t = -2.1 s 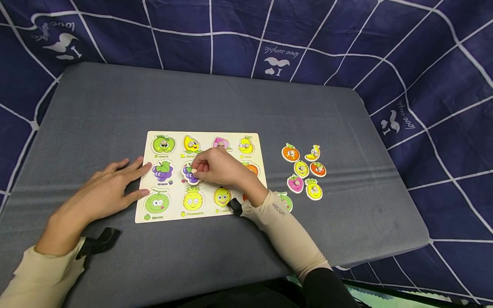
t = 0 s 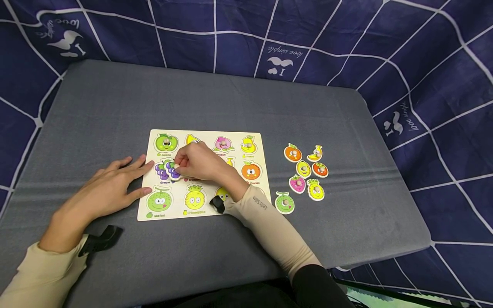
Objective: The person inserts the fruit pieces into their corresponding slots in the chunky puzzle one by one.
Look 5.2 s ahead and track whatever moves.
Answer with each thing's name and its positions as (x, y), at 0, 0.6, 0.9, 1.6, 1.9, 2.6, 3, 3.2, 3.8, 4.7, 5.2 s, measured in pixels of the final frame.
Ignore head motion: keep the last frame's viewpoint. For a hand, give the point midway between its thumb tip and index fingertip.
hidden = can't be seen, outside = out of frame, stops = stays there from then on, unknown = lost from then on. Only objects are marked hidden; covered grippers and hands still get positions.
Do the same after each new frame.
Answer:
purple grape puzzle piece: (174, 170) (166, 170) stops
right hand: (170, 169) (163, 169) (161, 170) (159, 169) (159, 169) (162, 167) (171, 165) (175, 165) (186, 163) (200, 159) (210, 158)

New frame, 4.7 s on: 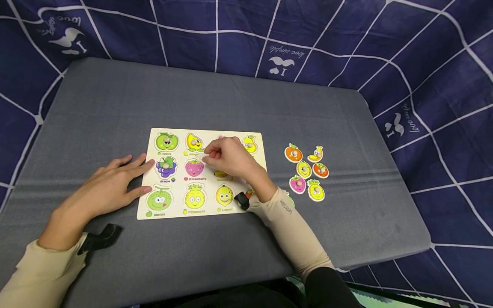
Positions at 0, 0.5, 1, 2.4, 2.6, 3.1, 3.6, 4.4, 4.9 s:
right hand: (201, 158) (211, 158) (222, 158) (255, 162) (260, 163) (269, 165) (280, 167) (295, 178) (299, 181)

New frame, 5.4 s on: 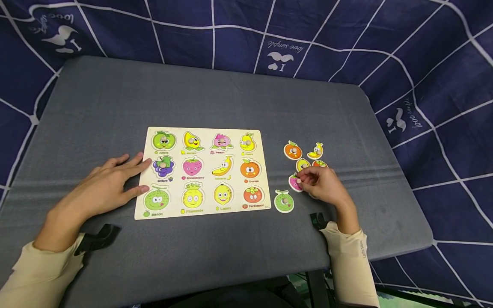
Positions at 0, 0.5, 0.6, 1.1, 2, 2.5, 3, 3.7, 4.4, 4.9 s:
pink strawberry puzzle piece: (297, 182) (296, 182) (296, 182) (296, 182) (292, 177) (283, 174) (272, 170) (257, 167) (248, 165) (241, 164)
right hand: (298, 183) (298, 185) (298, 184) (298, 184) (293, 179) (285, 176) (273, 171) (258, 167) (248, 165) (241, 164)

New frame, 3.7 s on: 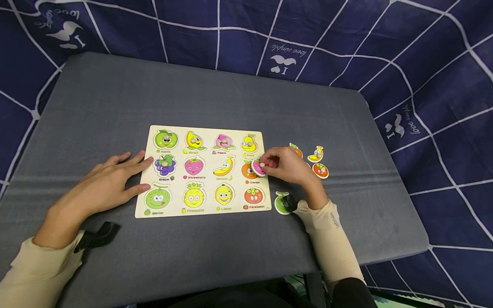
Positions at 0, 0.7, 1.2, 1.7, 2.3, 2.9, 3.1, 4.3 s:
pink strawberry puzzle piece: (260, 168) (250, 166) (243, 164) (233, 164) (222, 164) (212, 164) (208, 165) (194, 166)
right hand: (259, 168) (250, 165) (243, 164) (233, 163) (222, 163) (212, 164) (208, 165) (193, 166)

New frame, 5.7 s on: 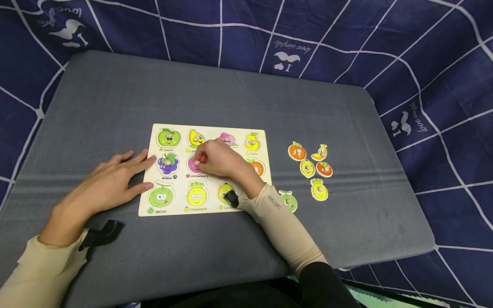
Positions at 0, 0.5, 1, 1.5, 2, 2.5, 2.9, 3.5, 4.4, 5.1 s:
right hand: (193, 164) (193, 164) (200, 162) (210, 161) (223, 159) (234, 156) (244, 156) (260, 154) (284, 148) (298, 148)

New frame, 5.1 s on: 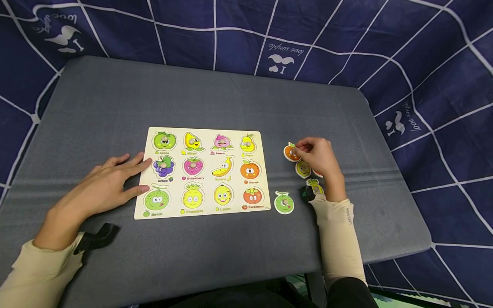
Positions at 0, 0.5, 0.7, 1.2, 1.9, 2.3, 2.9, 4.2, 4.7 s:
yellow banana puzzle piece: (316, 154) (316, 154) (316, 154) (316, 154) (316, 154) (316, 153) (315, 152) (299, 151) (287, 155)
right hand: (294, 149) (304, 150) (307, 150) (316, 150) (320, 154) (319, 156) (319, 155) (303, 154) (290, 156)

